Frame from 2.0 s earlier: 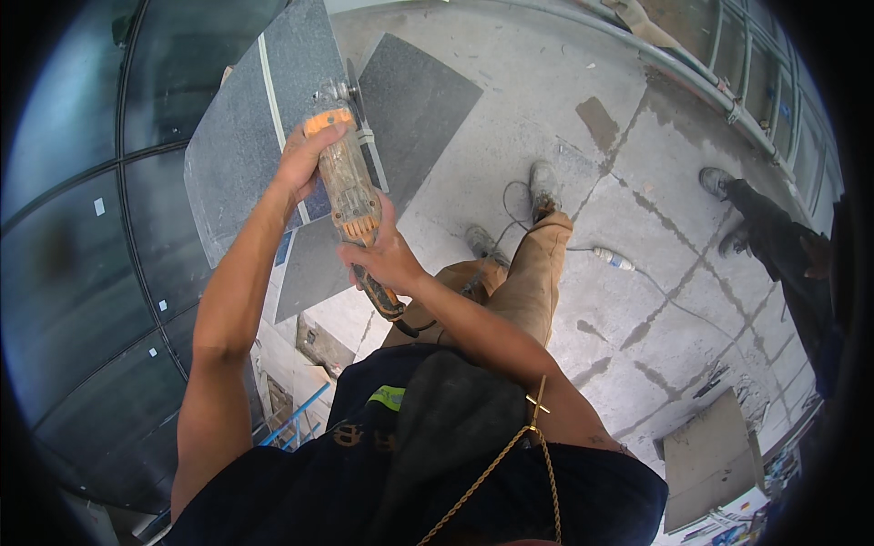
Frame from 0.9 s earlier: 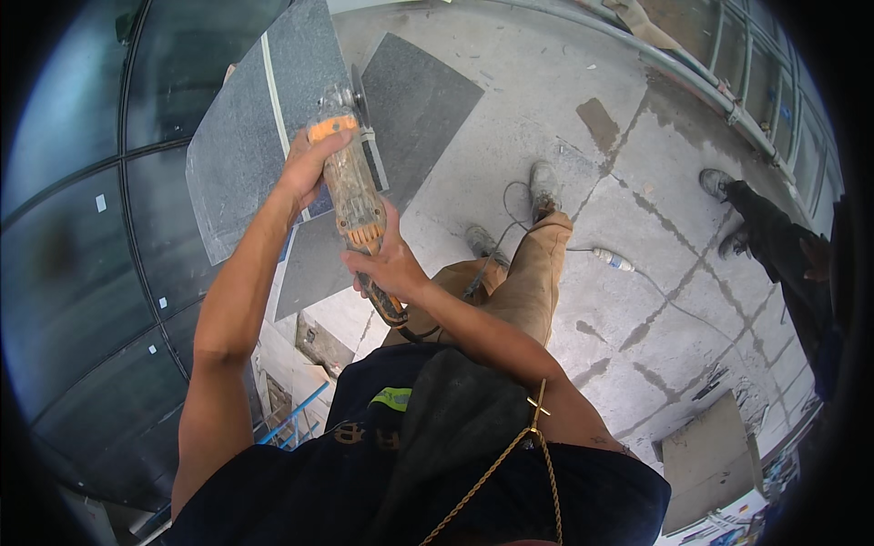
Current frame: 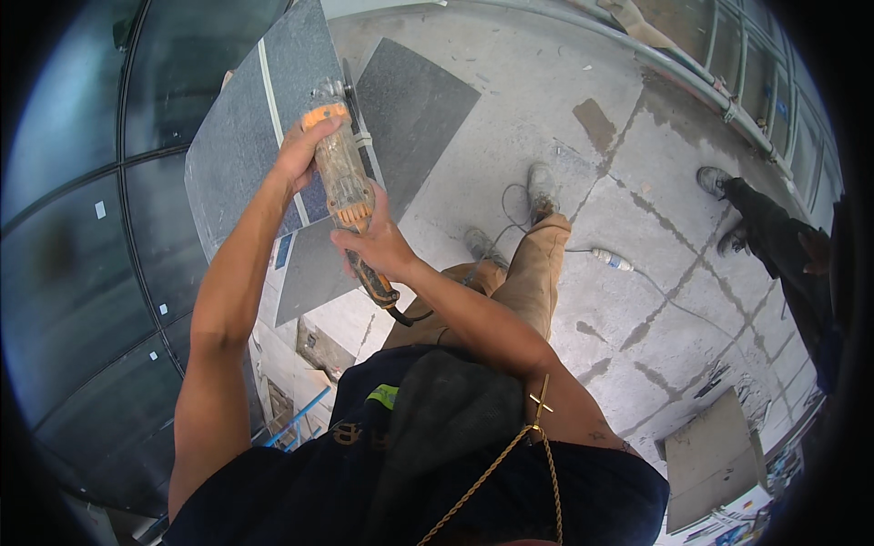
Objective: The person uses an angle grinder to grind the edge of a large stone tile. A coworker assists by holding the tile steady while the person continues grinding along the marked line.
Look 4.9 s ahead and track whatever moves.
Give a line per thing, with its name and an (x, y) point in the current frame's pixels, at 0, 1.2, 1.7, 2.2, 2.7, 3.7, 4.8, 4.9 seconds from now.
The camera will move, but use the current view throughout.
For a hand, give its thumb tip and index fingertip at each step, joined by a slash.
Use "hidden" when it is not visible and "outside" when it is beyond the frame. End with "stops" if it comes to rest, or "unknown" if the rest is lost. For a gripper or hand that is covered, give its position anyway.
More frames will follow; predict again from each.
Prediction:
orange corded angle grinder: (344, 179) (354, 198) (348, 188) (351, 190) (354, 197) (346, 187) (355, 200) (354, 199)
left hand: (338, 118)/(336, 117) (347, 136)/(339, 131) (341, 125)/(338, 123) (344, 129)/(339, 126) (348, 136)/(339, 130) (338, 125)/(339, 123) (346, 138)/(347, 136) (345, 136)/(346, 135)
right hand: (334, 237)/(365, 184) (344, 259)/(377, 204) (339, 245)/(370, 190) (342, 249)/(372, 194) (345, 256)/(376, 201) (337, 244)/(368, 190) (347, 263)/(375, 207) (346, 260)/(375, 204)

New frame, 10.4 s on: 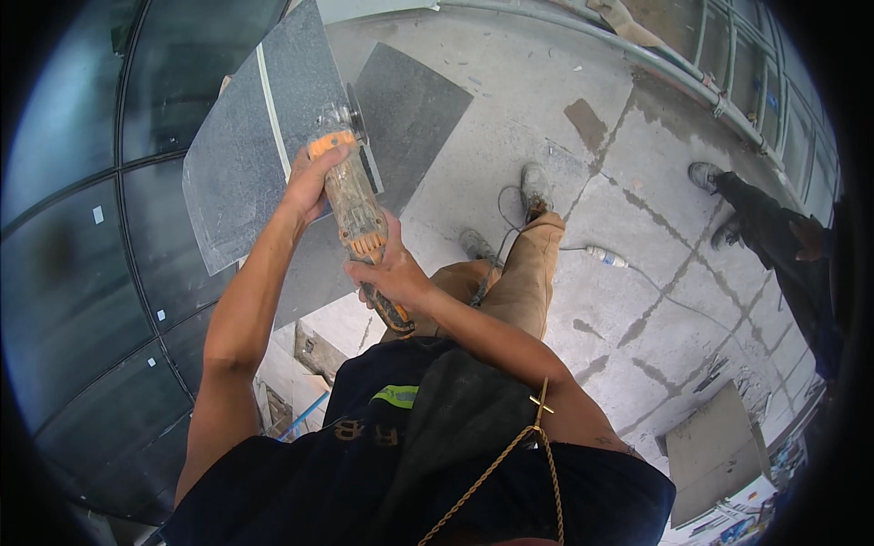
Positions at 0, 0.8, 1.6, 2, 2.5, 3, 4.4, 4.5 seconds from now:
orange corded angle grinder: (355, 206) (351, 198) (351, 197) (355, 203) (354, 201) (353, 192) (297, 185) (296, 191)
left hand: (344, 144)/(340, 142) (342, 141)/(339, 136) (342, 141)/(336, 138) (346, 147)/(334, 143) (344, 146)/(334, 141) (345, 136)/(331, 129) (266, 159)/(289, 145) (262, 165)/(285, 149)
right hand: (347, 267)/(377, 210) (343, 257)/(372, 203) (344, 254)/(373, 202) (347, 264)/(374, 209) (346, 260)/(374, 207) (343, 253)/(376, 200) (344, 277)/(347, 188) (344, 280)/(347, 190)

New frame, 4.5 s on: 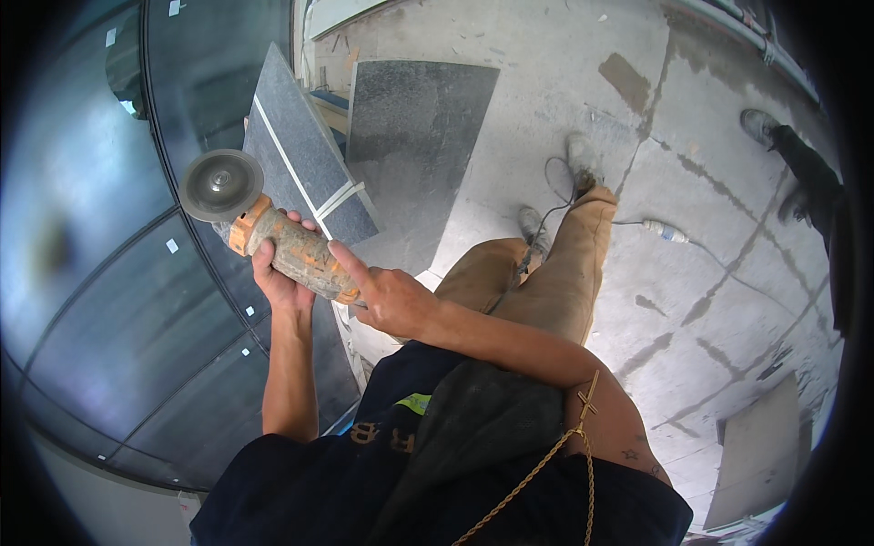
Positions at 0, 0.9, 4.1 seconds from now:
orange corded angle grinder: (296, 250) (255, 268) (265, 187)
left hand: (261, 242)/(283, 213) (223, 285)/(230, 237) (240, 171)/(267, 146)
right hand: (355, 309)/(338, 239) (578, 163)/(603, 118) (267, 240)/(272, 198)

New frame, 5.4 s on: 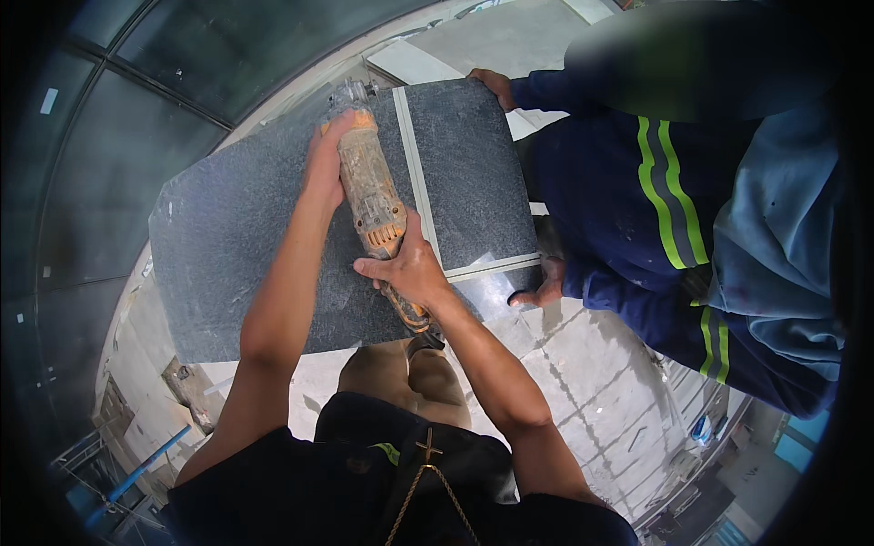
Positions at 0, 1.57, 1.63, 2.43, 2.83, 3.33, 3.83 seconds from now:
orange corded angle grinder: (370, 191) (368, 145) (368, 144) (370, 141) (371, 140) (367, 135) (366, 134)
left hand: (345, 107)/(358, 116) (360, 78)/(370, 89) (360, 78)/(371, 89) (358, 73)/(373, 87) stops
right hand: (359, 258)/(392, 207) (353, 195)/(387, 166) stops

